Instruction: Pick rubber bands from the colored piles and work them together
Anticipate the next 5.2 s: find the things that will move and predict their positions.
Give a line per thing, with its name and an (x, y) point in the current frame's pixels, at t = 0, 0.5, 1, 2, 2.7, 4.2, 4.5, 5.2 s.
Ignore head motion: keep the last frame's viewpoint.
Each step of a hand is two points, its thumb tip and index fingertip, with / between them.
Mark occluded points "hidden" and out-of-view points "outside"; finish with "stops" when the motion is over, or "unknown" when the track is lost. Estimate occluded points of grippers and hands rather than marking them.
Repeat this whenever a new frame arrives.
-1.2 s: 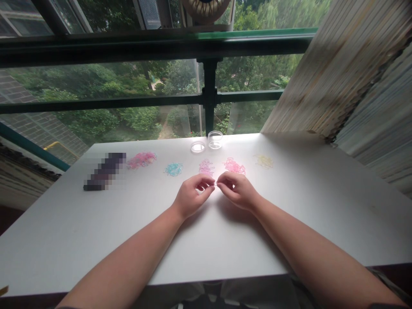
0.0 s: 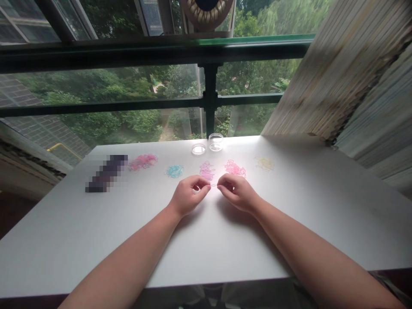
light purple rubber band: (213, 185) (203, 180) (203, 180) hidden hidden hidden hidden hidden
pink rubber band: hidden hidden hidden hidden hidden (151, 170) (166, 172) (217, 185)
left hand: (209, 188)/(210, 187) (201, 181)/(203, 180) (200, 180)/(203, 178) (139, 173)/(141, 169) (149, 175)/(146, 170) (150, 172)/(151, 171) (167, 172)/(163, 169) (215, 187)/(215, 182)
right hand: (221, 189)/(220, 190) (221, 190)/(220, 191) (220, 190)/(219, 191) (218, 199)/(219, 202) (217, 198)/(219, 202) (218, 199)/(219, 202) (218, 199)/(218, 201) (219, 188)/(219, 189)

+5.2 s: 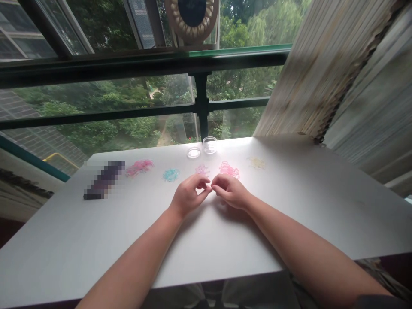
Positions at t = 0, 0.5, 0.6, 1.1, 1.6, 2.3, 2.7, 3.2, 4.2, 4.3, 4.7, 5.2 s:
left hand: (210, 188)/(210, 184) (208, 191)/(207, 186) (207, 192)/(208, 186) (208, 191)/(209, 192) (209, 194)/(209, 195) (208, 193)/(208, 194) (206, 194)/(207, 196) (205, 191)/(207, 190) (210, 197)/(210, 191) (210, 197)/(210, 191) (206, 192)/(208, 188) (201, 188)/(202, 185)

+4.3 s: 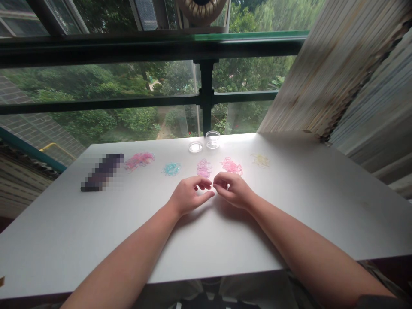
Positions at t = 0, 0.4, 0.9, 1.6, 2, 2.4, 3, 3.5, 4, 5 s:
pink rubber band: (213, 185) (212, 184) hidden hidden hidden hidden (212, 185) (216, 180) (235, 171) hidden
left hand: (212, 193)/(212, 187) (208, 188)/(209, 184) (203, 184)/(204, 180) (200, 181)/(202, 181) (200, 181)/(202, 181) (205, 187)/(208, 185) (207, 188)/(209, 187) (206, 187)/(208, 185) (203, 187)/(205, 185) (127, 174)/(128, 170)
right hand: (217, 188)/(216, 189) (218, 187)/(217, 188) (218, 189)/(217, 191) (214, 196)/(223, 198) (214, 199)/(225, 202) (216, 186)/(215, 184) (217, 187)/(215, 189) (225, 182)/(222, 184) (239, 173)/(236, 173) (217, 197)/(225, 202)

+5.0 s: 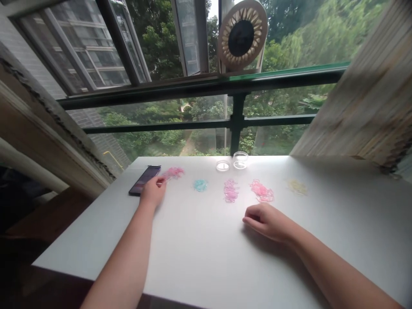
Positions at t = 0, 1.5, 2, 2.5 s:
left hand: (164, 184)/(164, 180) (169, 183)/(169, 184) (169, 181)/(170, 179) (171, 179)/(171, 176)

